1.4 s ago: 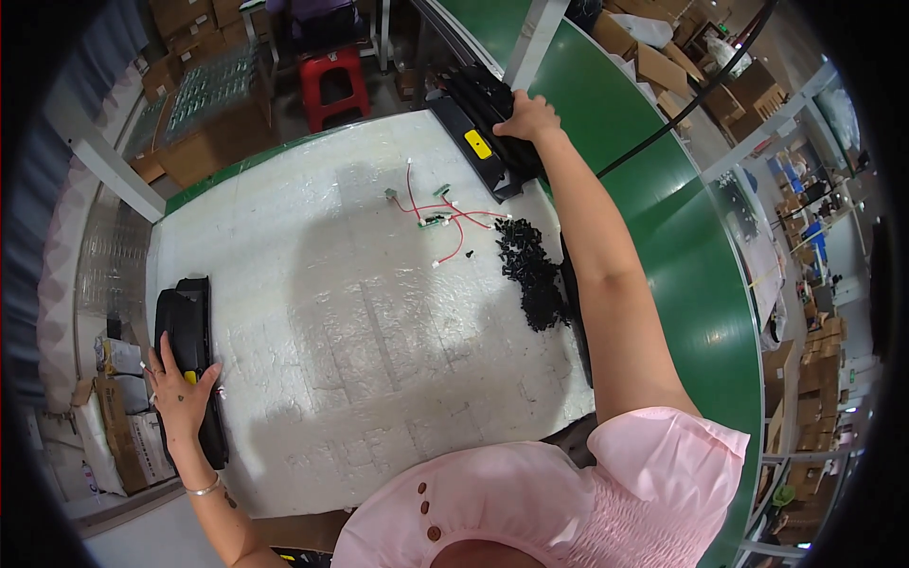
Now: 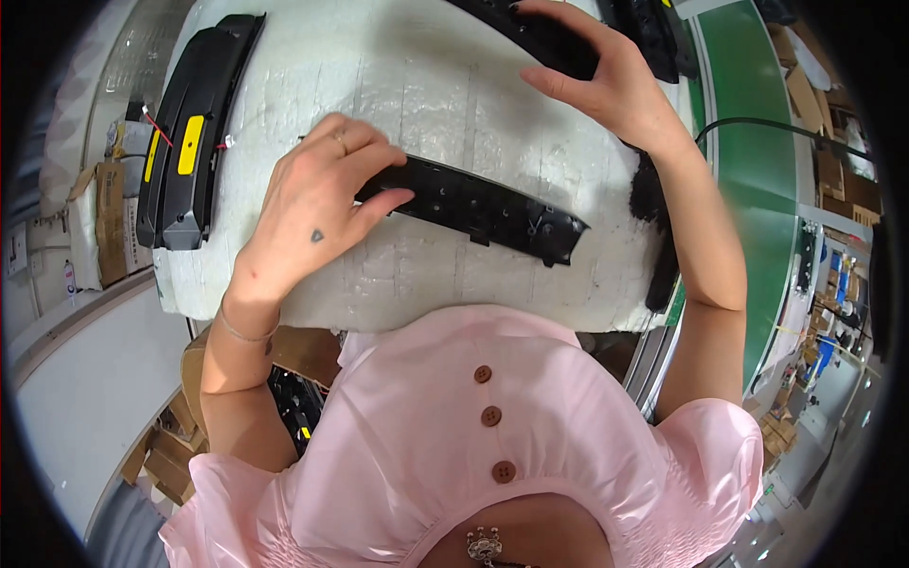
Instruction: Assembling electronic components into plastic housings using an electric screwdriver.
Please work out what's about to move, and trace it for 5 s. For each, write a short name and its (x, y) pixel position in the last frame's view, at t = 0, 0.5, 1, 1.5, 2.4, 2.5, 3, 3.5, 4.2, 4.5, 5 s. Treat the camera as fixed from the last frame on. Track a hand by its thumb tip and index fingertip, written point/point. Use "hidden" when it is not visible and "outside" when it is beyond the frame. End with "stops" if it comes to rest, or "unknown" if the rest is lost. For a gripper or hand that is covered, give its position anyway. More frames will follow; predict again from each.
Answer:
black curved plastic housing: (447, 199) (442, 194) (341, 49) (455, 202) (455, 217) (455, 217) (466, 220) (451, 232) stops
black curved plastic housing: (528, 28) (441, 86) (503, 209) (498, 242) (474, 269) (474, 269) (485, 274) (452, 283) stops
black curved plastic housing: hidden hidden hidden (631, 12) (430, 74) (447, 142) (455, 174) stops
black curved plastic housing: hidden hidden hidden hidden outside outside outside (436, 120) (472, 129) stops
left hand: (391, 202)/(391, 167) (423, 221)/(417, 203) (311, 56)/(333, 28) (449, 299)/(475, 208) (454, 62)/(471, 26) (469, 132)/(484, 93) (434, 291)/(474, 191) (363, 192)/(350, 120) (418, 101)/(428, 85) (603, 99)/(602, 96) (488, 78)/(492, 62)
right hand: (533, 76)/(523, 23) (508, 144)/(501, 86) (561, 225)/(528, 165) (634, 10)/(660, 1) outside outside outside (461, 97)/(446, 82) (726, 171)/(730, 152) (705, 232)/(718, 216) (714, 238)/(724, 223)

